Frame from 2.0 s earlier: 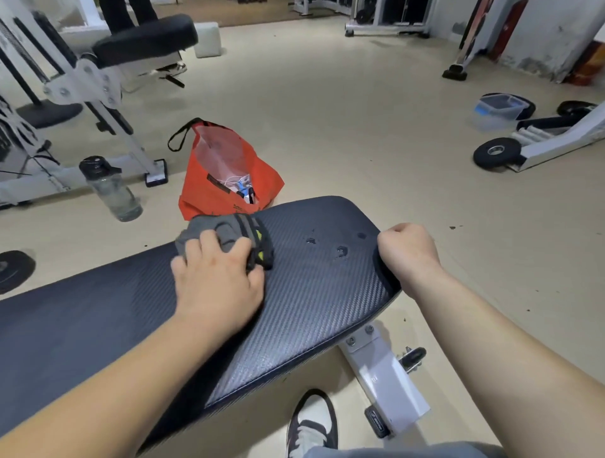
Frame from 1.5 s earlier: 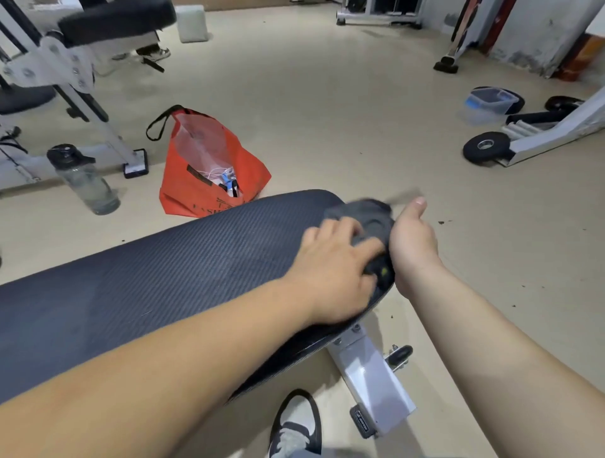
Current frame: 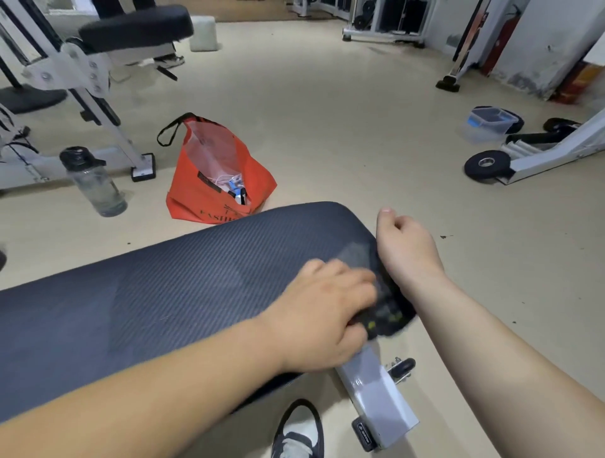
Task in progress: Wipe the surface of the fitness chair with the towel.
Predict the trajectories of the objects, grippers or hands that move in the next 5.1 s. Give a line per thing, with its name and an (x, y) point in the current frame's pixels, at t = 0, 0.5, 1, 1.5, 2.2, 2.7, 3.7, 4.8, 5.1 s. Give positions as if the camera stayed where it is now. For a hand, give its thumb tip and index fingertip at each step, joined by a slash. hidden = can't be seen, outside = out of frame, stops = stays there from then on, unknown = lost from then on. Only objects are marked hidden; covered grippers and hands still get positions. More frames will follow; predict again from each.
gray and green towel: (372, 288) (299, 311) (254, 318) (280, 291) (327, 227) (332, 214) (187, 268) outside (118, 252)
left hand: (357, 326)/(361, 310) (282, 363)/(290, 342) (227, 333)/(227, 333) (263, 316)/(286, 279) (327, 249)/(335, 226) (338, 235)/(345, 215) (185, 301)/(203, 270) outside (127, 301)/(154, 282)
right hand: (389, 208)/(380, 238) (317, 221)/(317, 238) (284, 229)/(299, 259) (341, 219)/(349, 253) (393, 205)/(382, 233) (408, 222)/(395, 249) (238, 227)/(246, 248) (130, 259)/(134, 260) (123, 232)/(114, 221)

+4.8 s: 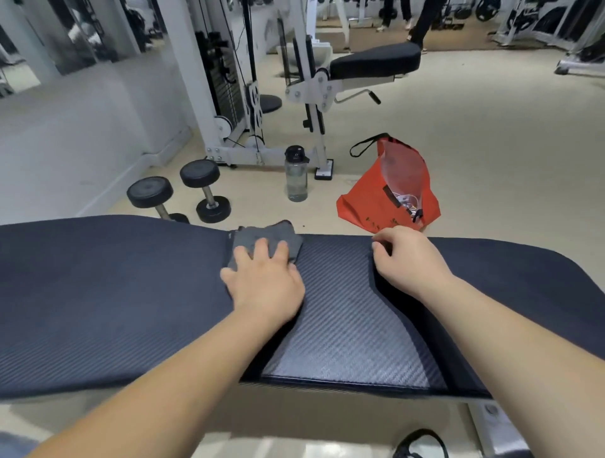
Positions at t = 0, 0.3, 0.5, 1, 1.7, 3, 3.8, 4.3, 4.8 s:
gray and green towel: (267, 242) (370, 235) (256, 227) (112, 277) (135, 246) (156, 226) (12, 238) outside (20, 313)
left hand: (290, 261)/(283, 243) (370, 272)/(384, 266) (256, 238)/(262, 222) (107, 307)/(116, 284) (161, 261)/(161, 246) (155, 254)/(179, 240) outside/(17, 239) outside (6, 358)/(40, 313)
right hand: (378, 243)/(372, 243) (384, 221)/(372, 211) (335, 231)/(330, 231) (224, 255)/(230, 246) (243, 240)/(244, 243) (179, 228)/(181, 213) (39, 250)/(59, 253) (32, 254)/(53, 263) (59, 264)/(68, 274)

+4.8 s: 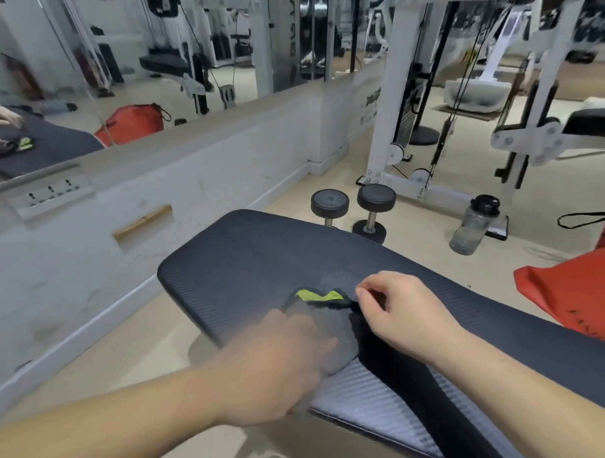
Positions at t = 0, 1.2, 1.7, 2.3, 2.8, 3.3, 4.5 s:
gray and green towel: (324, 326) (362, 363) (291, 383) (200, 317) (184, 243) (261, 206) (477, 286)
left hand: (319, 373)/(335, 331) (402, 429)/(399, 387) (338, 407)/(313, 375) (219, 331)/(196, 314) (175, 253)/(180, 237) (253, 209)/(270, 212) (561, 312)/(532, 310)
right hand: (360, 288)/(357, 298) (361, 324)/(373, 345) (332, 341)/(352, 365) (295, 311)/(285, 297) (251, 251)/(259, 256) (324, 224)/(336, 240) outside

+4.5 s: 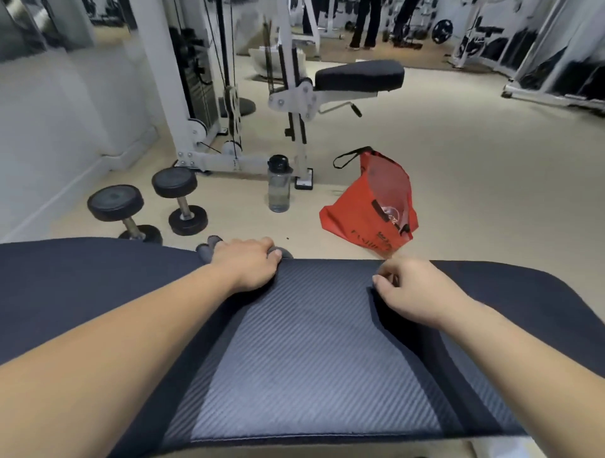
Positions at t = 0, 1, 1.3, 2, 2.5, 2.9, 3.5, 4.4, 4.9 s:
gray and green towel: (216, 249) (562, 274) outside (466, 420) (237, 426) outside (12, 329) (296, 289) (275, 311)
left hand: (279, 248)/(271, 252) (599, 304)/(592, 303) outside outside outside/(209, 456) outside (5, 358)/(14, 326) (294, 308)/(297, 279) (266, 338)/(274, 304)
right hand: (375, 275)/(377, 285) outside outside (460, 319)/(454, 325) (221, 345)/(238, 364) (79, 390)/(106, 411) (109, 347)/(140, 375) (357, 296)/(380, 320) (324, 299)/(348, 324)

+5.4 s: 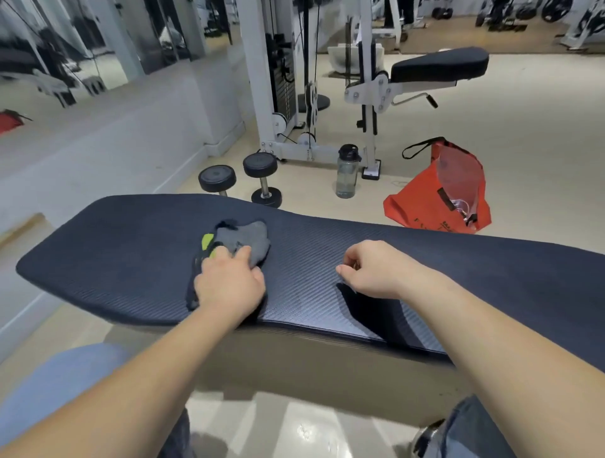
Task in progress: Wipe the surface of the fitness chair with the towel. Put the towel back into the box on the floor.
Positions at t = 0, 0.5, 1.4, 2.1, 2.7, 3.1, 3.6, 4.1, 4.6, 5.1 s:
gray and green towel: (234, 247) (344, 244) (310, 260) (332, 202) hidden hidden hidden hidden hidden outside
left hand: (252, 266)/(244, 253) (370, 262)/(360, 253) (298, 278)/(310, 255) (338, 222)/(338, 233) unknown
right hand: (336, 268)/(350, 280) (439, 252)/(458, 278) (332, 245)/(349, 267) (350, 169)/(350, 174) unknown

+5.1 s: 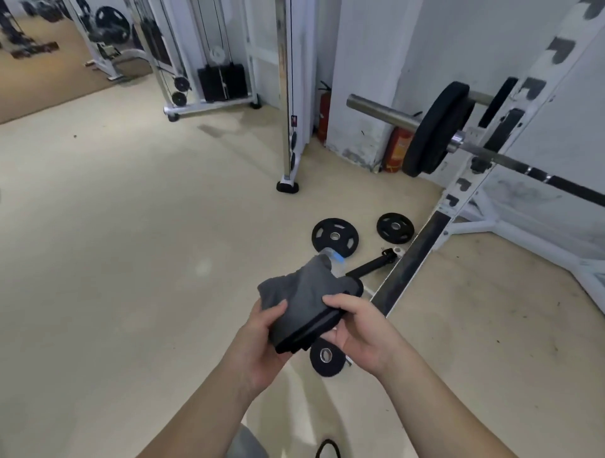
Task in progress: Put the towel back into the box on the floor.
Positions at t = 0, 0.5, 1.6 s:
gray and green towel: (306, 302) (306, 206) (318, 261)
left hand: (293, 307)/(294, 290) (306, 192)/(311, 183) (315, 252)/(317, 252)
right hand: (323, 304)/(312, 296) (321, 210)/(315, 219) (322, 262)/(326, 261)

